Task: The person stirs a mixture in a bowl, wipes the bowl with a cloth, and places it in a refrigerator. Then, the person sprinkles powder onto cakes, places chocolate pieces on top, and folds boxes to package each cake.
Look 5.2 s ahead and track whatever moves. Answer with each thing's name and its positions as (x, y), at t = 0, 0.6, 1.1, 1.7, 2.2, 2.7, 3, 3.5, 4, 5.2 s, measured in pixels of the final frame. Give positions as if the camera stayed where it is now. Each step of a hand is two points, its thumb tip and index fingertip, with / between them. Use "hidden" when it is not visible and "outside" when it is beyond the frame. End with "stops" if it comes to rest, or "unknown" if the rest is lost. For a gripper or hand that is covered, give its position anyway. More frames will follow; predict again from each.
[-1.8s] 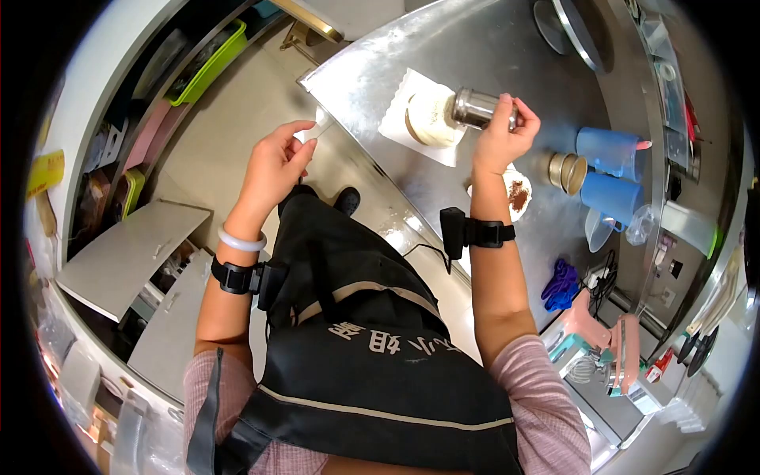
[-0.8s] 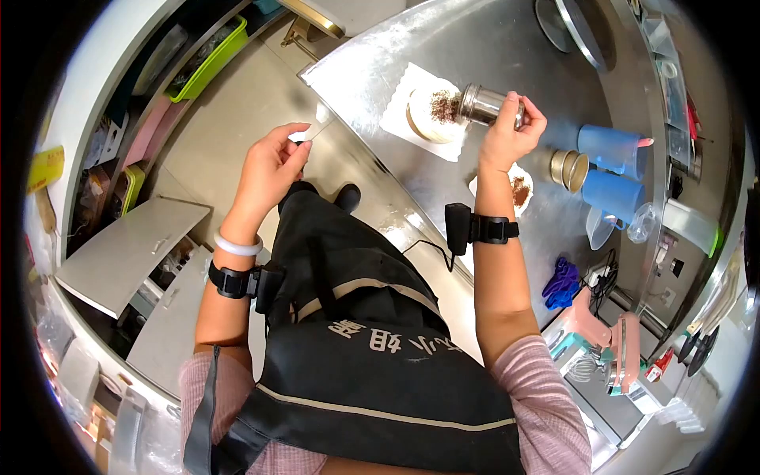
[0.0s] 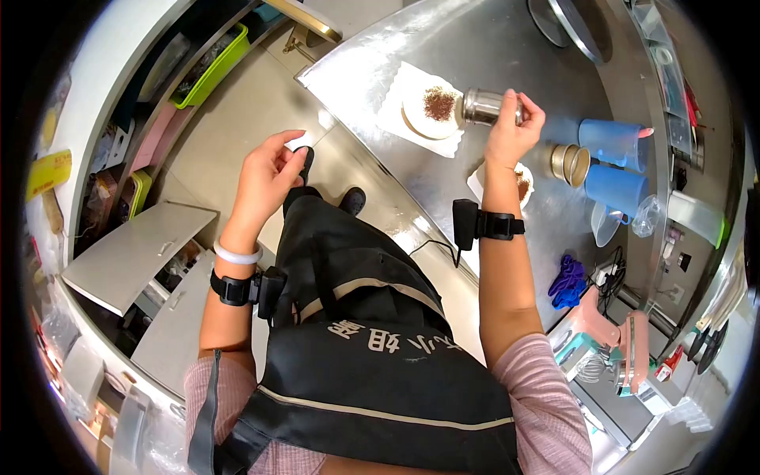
metal powder shaker: (488, 108) (485, 104) (307, 152) (153, 351) (121, 305) hidden hidden hidden hidden hidden
white cabinet door: (138, 253) (138, 253) (138, 253) (138, 253) (104, 250) (80, 264) (62, 270) hidden hidden hidden
left hand: (304, 149)/(303, 134) (310, 186)/(306, 163) (262, 231)/(211, 168) (159, 350)/(142, 346) (123, 300)/(123, 312) (141, 303)/(142, 307) (178, 292)/(179, 299) (220, 70)/(217, 68) unknown
right hand: (512, 90)/(521, 93) (504, 87)/(515, 90) (351, 105)/(336, 116) (127, 343)/(113, 335) (112, 292)/(109, 289) (115, 295)/(96, 278) (96, 227)/(98, 221) (632, 186)/(605, 201) (545, 335)/(535, 336) (517, 279)/(513, 282)

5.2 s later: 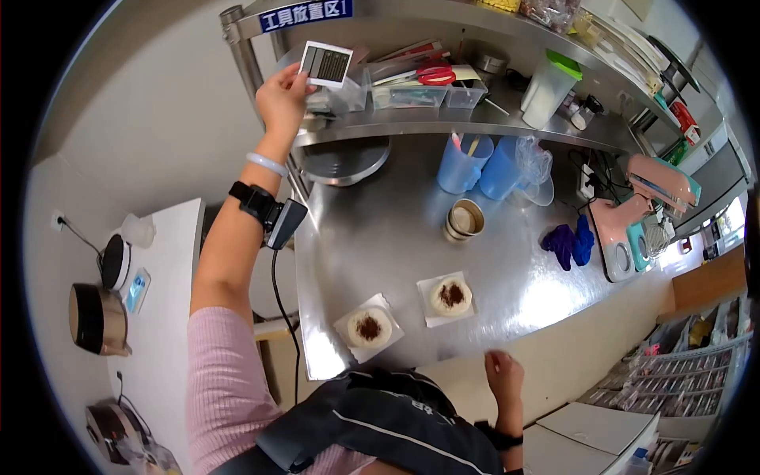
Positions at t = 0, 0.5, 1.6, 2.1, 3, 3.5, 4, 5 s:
white tray of chocolate sticks: (325, 64) (408, 328) (396, 363) (395, 358) (382, 358) (376, 356) (338, 365) (345, 297)
left hand: (306, 69)/(302, 62) (401, 310)/(405, 302) (386, 346)/(395, 350) (386, 341)/(392, 345) (372, 341)/(379, 346) (366, 339)/(373, 343) (323, 349)/(330, 353) (309, 310)/(328, 305)
right hand: (488, 354)/(491, 355) (425, 336)/(429, 309) (404, 370)/(403, 359) (400, 365)/(402, 357) (462, 301)/(464, 297) (391, 347)/(390, 339) (379, 342)/(377, 335) (359, 277)/(363, 275)

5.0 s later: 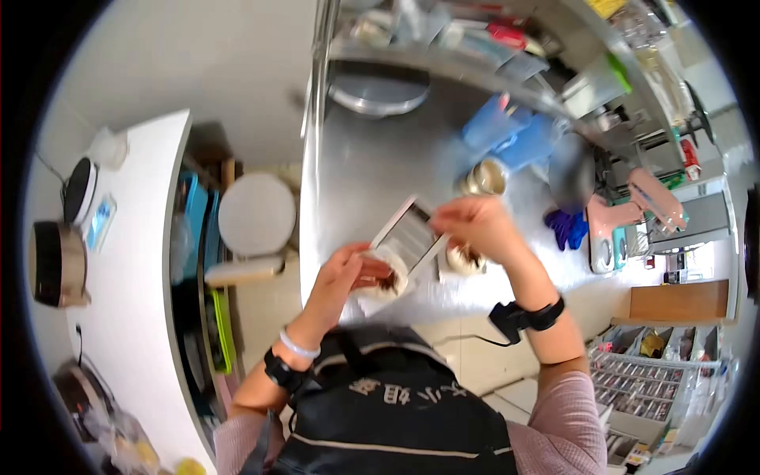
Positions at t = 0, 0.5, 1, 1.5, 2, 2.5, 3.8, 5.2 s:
white tray of chocolate sticks: (410, 237) outside hidden hidden hidden hidden hidden hidden
cream folding cake box: hidden hidden hidden hidden outside outside (622, 379) (594, 409)
left hand: (354, 250)/(373, 245) (330, 237)/(339, 237) (331, 234)/(339, 234) (471, 298)/(471, 297) (562, 408)/(558, 408) (562, 423)/(558, 422) (609, 383)/(630, 359) (616, 384)/(611, 389)
right hand: (436, 216)/(435, 215) outside (548, 58)/(552, 75) (506, 421)/(501, 427) outside outside (628, 382)/(631, 382) (605, 400)/(599, 400)

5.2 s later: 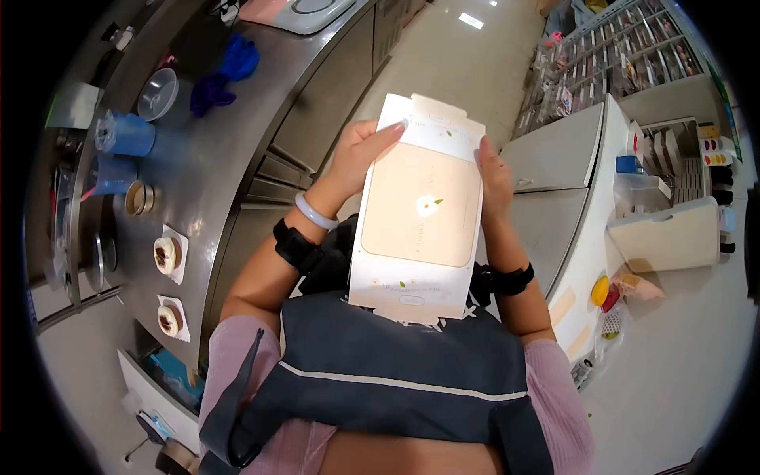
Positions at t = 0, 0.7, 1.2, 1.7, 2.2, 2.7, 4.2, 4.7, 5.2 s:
cream folding cake box: (422, 211) (382, 175) (393, 210) (394, 204) (416, 208) (426, 180) (437, 175) (421, 204) (419, 213)
left hand: (397, 120)/(409, 138) (361, 122)/(368, 113) (362, 219)/(351, 204) (369, 222)/(357, 205) (382, 161)/(391, 131) (394, 170)/(397, 155) (388, 205)/(392, 154) (406, 196)/(402, 145) (403, 218)/(409, 164)
right hand: (479, 145)/(463, 157) (423, 196)/(410, 151) (387, 190)/(396, 140) (390, 183)/(397, 141) (398, 168)/(402, 139) (451, 140)/(458, 137) (487, 153)/(486, 125) (438, 184)/(440, 166) (428, 190)/(430, 173)

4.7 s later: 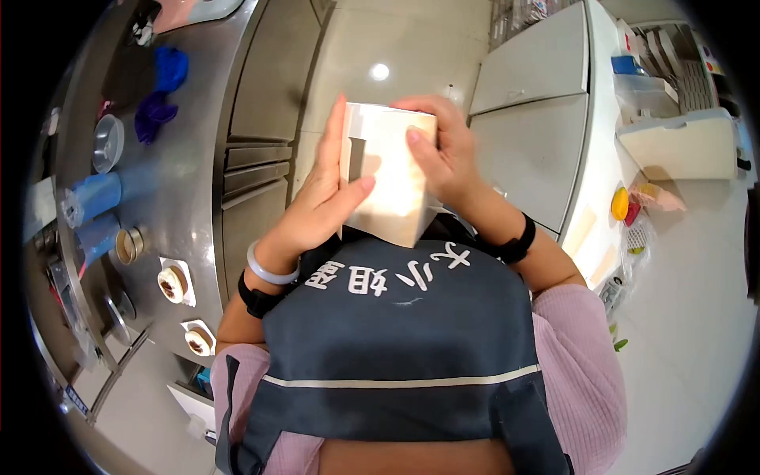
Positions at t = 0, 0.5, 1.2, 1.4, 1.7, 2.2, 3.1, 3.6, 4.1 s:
cream folding cake box: (386, 169) (384, 180) (392, 185) (400, 184) (417, 185) (378, 221) (251, 386) (257, 411) (237, 416)
left hand: (363, 166)/(346, 98) (374, 185)/(363, 118) (381, 194)/(377, 128) (396, 196)/(378, 128) (411, 197)/(398, 151) (324, 170)/(368, 164) (240, 385)/(240, 371) (244, 414)/(237, 395) (242, 431)/(234, 430)
right hand: (406, 131)/(403, 108) (395, 143)/(391, 121) (410, 144)/(404, 125) (415, 149)/(409, 130) (438, 146)/(430, 128) (403, 192)/(384, 187) (240, 370)/(223, 368) (261, 402)/(251, 408) (227, 405)/(226, 408)

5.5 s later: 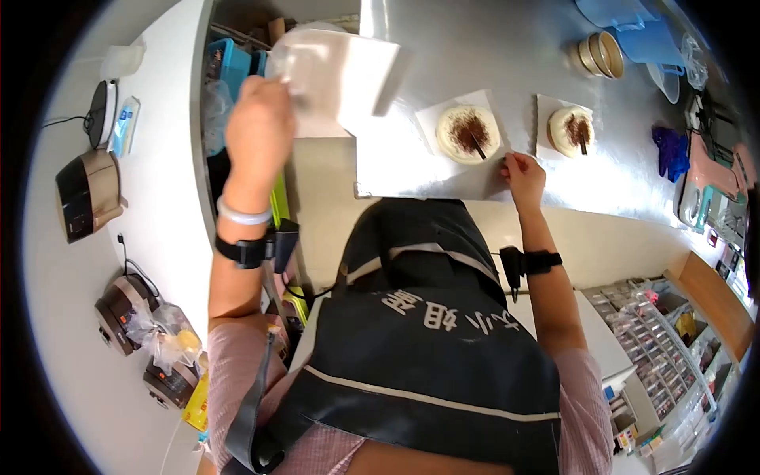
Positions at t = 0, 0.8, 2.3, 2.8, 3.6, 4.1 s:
cream folding cake box: (330, 83) (317, 106) (325, 139) (319, 149) (300, 161) (311, 187)
small round cake on white board: (468, 133) (454, 147) stops
left hand: (286, 86)/(280, 93) (281, 110)/(277, 109) (287, 146)/(286, 129) (281, 160)/(278, 142) (269, 171)/(264, 159) (287, 197)/(277, 198)
right hand: (509, 152)/(509, 153) (515, 143)/(517, 137) (473, 98)/(470, 90) (442, 104)/(440, 99) (637, 161)/(643, 167) (660, 155)/(668, 160)

